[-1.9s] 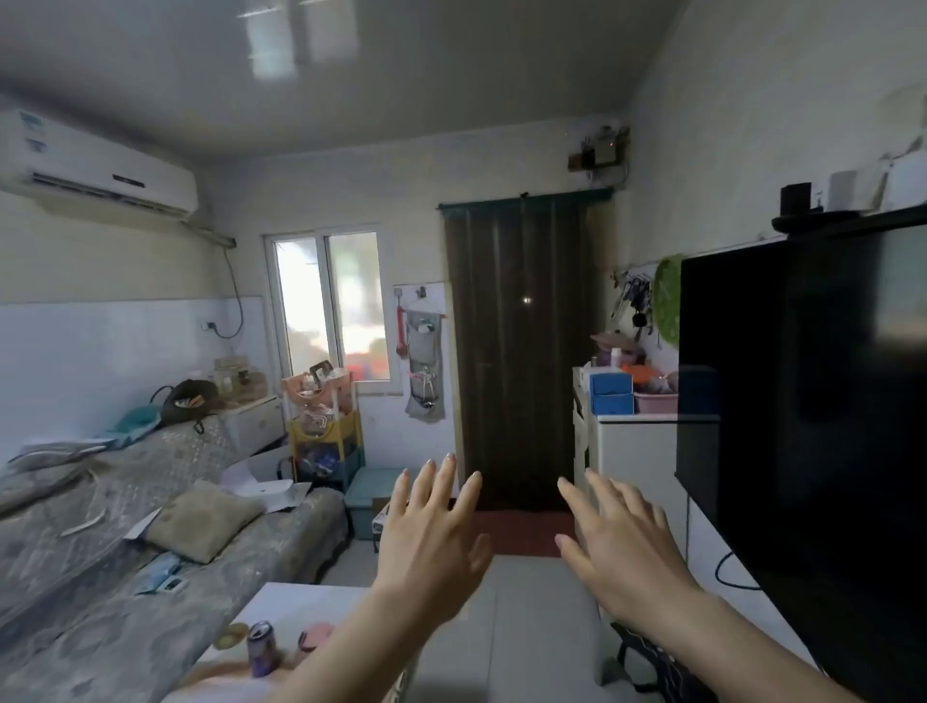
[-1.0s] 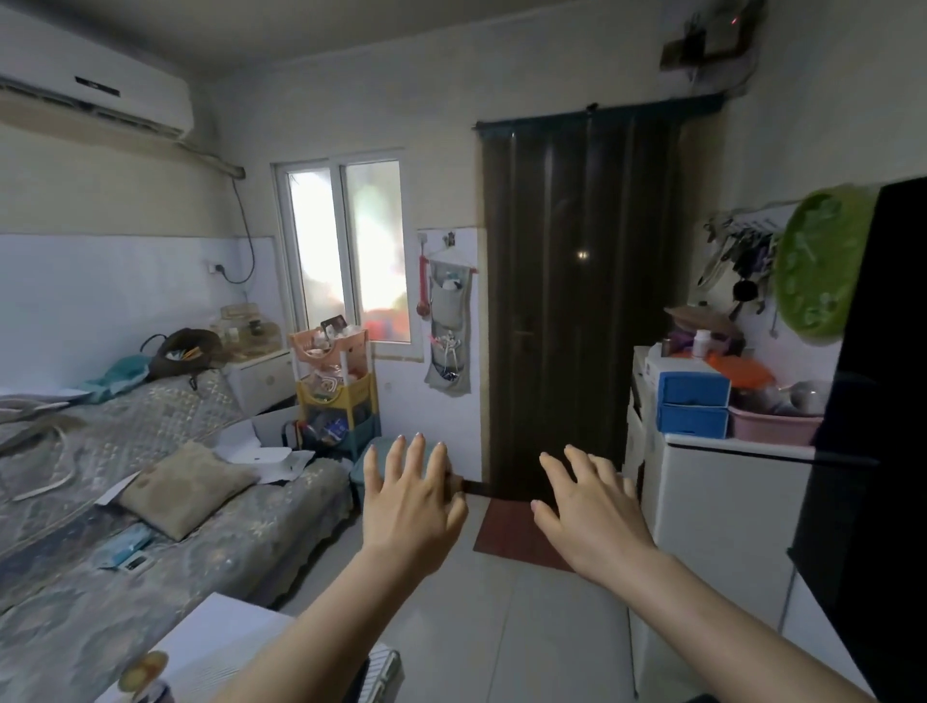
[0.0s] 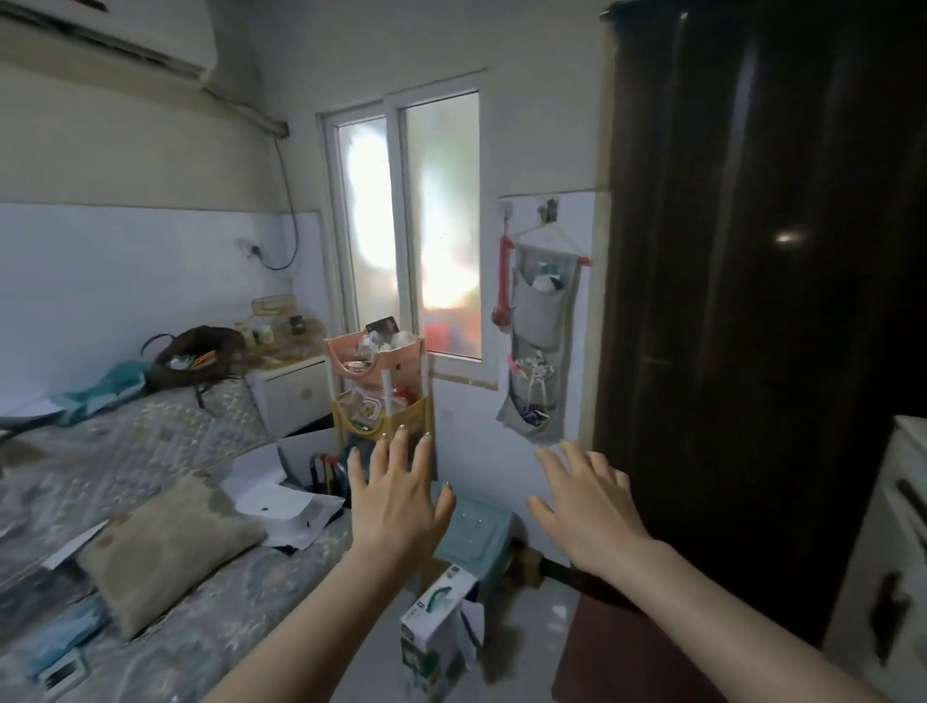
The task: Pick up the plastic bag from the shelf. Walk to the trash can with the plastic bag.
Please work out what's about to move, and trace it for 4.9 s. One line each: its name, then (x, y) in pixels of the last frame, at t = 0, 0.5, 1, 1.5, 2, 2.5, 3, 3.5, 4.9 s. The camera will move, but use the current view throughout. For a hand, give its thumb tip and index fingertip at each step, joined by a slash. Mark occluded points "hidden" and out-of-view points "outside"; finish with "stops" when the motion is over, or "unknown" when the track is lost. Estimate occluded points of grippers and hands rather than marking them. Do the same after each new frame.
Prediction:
clear plastic bag: (397, 342) (397, 342) (397, 342) (397, 342) (397, 342) (386, 343) (436, 319) (500, 389) hidden
left hand: (452, 473)/(427, 424) (356, 402)/(339, 380) (339, 352)/(334, 337) (346, 339)/(343, 328) (386, 345)/(380, 325) (379, 342)/(377, 331) (427, 316)/(432, 307) (492, 372)/(501, 362) unknown
right hand: (526, 487)/(536, 439) (404, 397)/(409, 377) (373, 351)/(381, 337) (380, 337)/(385, 327) (393, 343)/(405, 326) (392, 338)/(398, 330) (438, 311)/(438, 307) (497, 371)/(492, 372) unknown

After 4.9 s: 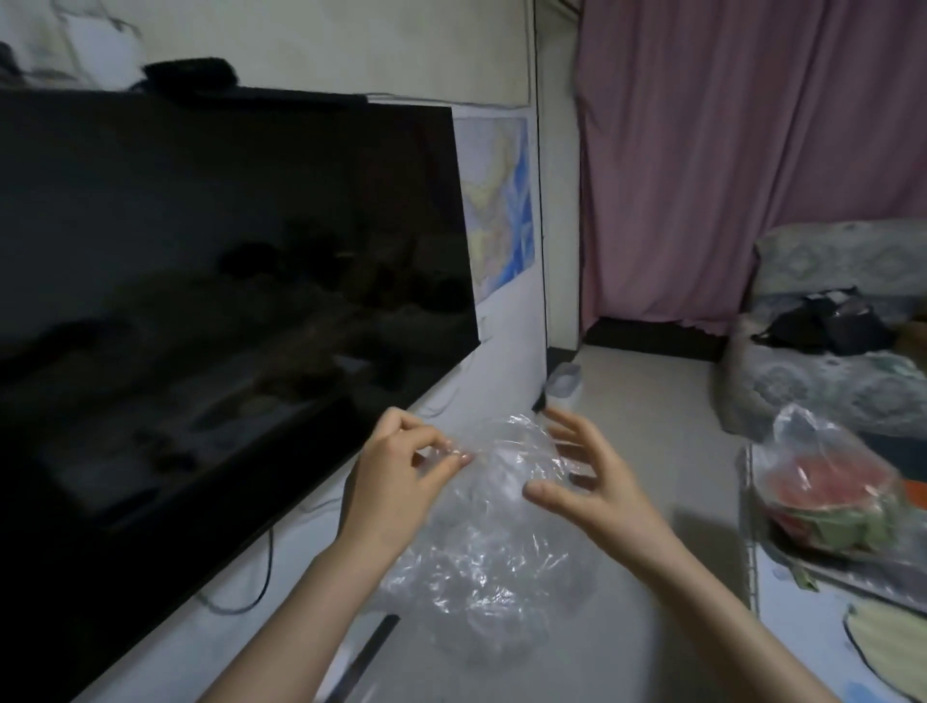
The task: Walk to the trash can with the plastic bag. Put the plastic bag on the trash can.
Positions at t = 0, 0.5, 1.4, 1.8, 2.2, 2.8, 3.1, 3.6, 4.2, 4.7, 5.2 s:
clear plastic bag: (490, 533) (483, 339) (608, 249) (616, 243) (627, 217) (613, 222) (591, 238) (572, 240) (575, 268) (570, 295) (566, 315)
left hand: (476, 455)/(457, 458) (468, 294)/(461, 300) (592, 216)/(591, 214) (618, 220)/(617, 215) (614, 201)/(614, 197) (591, 217)/(590, 218) (569, 237)/(568, 238) (570, 234)/(551, 233) (562, 267)/(565, 277) (567, 291)/(567, 295) (571, 319)/(571, 320)
right hand: (512, 494)/(536, 410) (513, 337)/(535, 316) (632, 232)/(633, 230) (626, 226)/(631, 214) (642, 211)/(645, 210) (621, 210)/(625, 206) (593, 222)/(596, 219) (570, 231)/(570, 231) (569, 258)/(569, 257) (565, 287)/(560, 292) (565, 309)/(562, 309)

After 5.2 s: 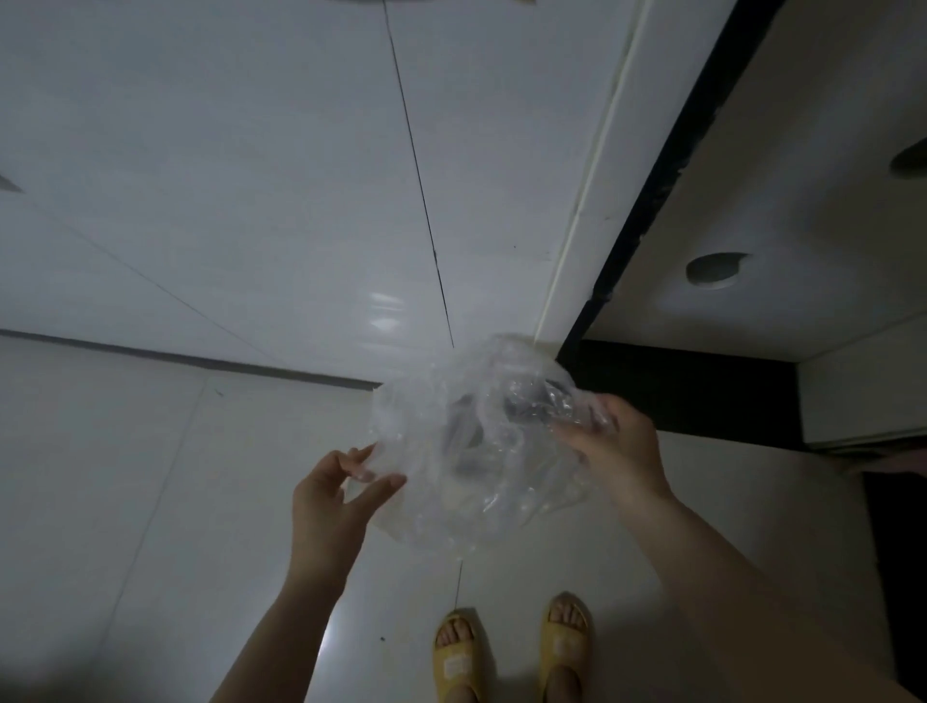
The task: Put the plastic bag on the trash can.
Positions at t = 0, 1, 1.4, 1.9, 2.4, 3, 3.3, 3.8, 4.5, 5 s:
clear plastic bag: (475, 446) (519, 464) (517, 462) (504, 479) (510, 446) (508, 470) (490, 435) (503, 450) stops
left hand: (401, 483)/(369, 490) (433, 470)/(425, 417) (437, 462)/(427, 451) (361, 470)/(340, 463) (415, 442)/(400, 424) (395, 436)/(388, 436) (417, 419)/(407, 413) (441, 427)/(433, 422) (479, 484)/(486, 429) (466, 485)/(489, 429)
right hand: (549, 426)/(565, 410) (574, 425)/(589, 371) (594, 420)/(592, 398) (636, 437)/(634, 423) (585, 437)/(579, 400) (603, 467)/(611, 452) (556, 476)/(570, 423) (555, 466)/(579, 422) (504, 498)/(516, 438) (503, 503)/(513, 444)

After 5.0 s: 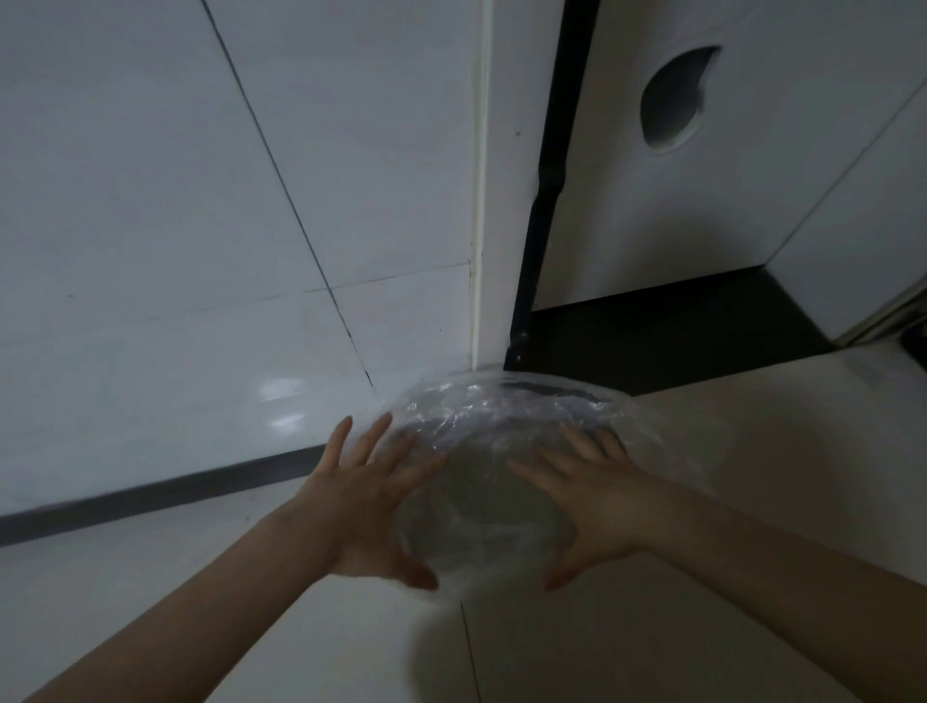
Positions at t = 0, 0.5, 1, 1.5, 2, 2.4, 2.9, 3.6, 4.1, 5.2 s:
clear plastic bag: (495, 478) (486, 482) (479, 480) (475, 479) (477, 484) (486, 482) (495, 483) (484, 485) (487, 487) (493, 488)
left hand: (447, 572)/(452, 434) (473, 498)/(490, 440) (435, 540)/(473, 489) (432, 582)/(451, 484) (423, 588)/(436, 493) (447, 485)/(454, 438) (453, 468)/(456, 410) (506, 513)/(515, 455) (482, 525)/(492, 477) (480, 533)/(494, 492)
right hand: (537, 579)/(506, 453) (531, 482)/(481, 452) (544, 509)/(492, 492) (542, 589)/(476, 479) (568, 584)/(514, 480) (571, 478)/(559, 434) (574, 439)/(564, 377) (524, 497)/(506, 433) (512, 504)/(485, 476) (576, 514)/(521, 487)

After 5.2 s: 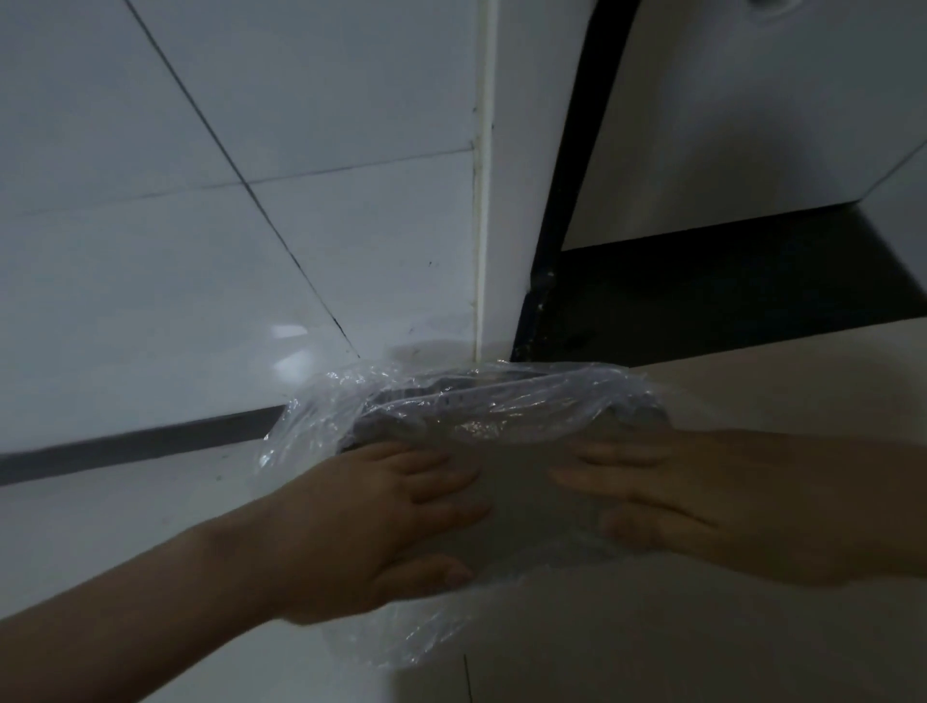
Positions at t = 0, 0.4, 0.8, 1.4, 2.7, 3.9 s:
clear plastic bag: (492, 493) (492, 491) (505, 495) (500, 503) (482, 509) (492, 491)
left hand: (470, 557)/(495, 489) (451, 498)/(490, 398) (488, 457)/(525, 377) (604, 392)/(608, 373) (371, 483)/(319, 401) (407, 614)/(383, 593)
right hand: (618, 556)/(533, 493) (633, 465)/(622, 379) (678, 396)/(699, 325) (678, 433)/(665, 448) (366, 444)/(348, 384) (618, 565)/(612, 563)

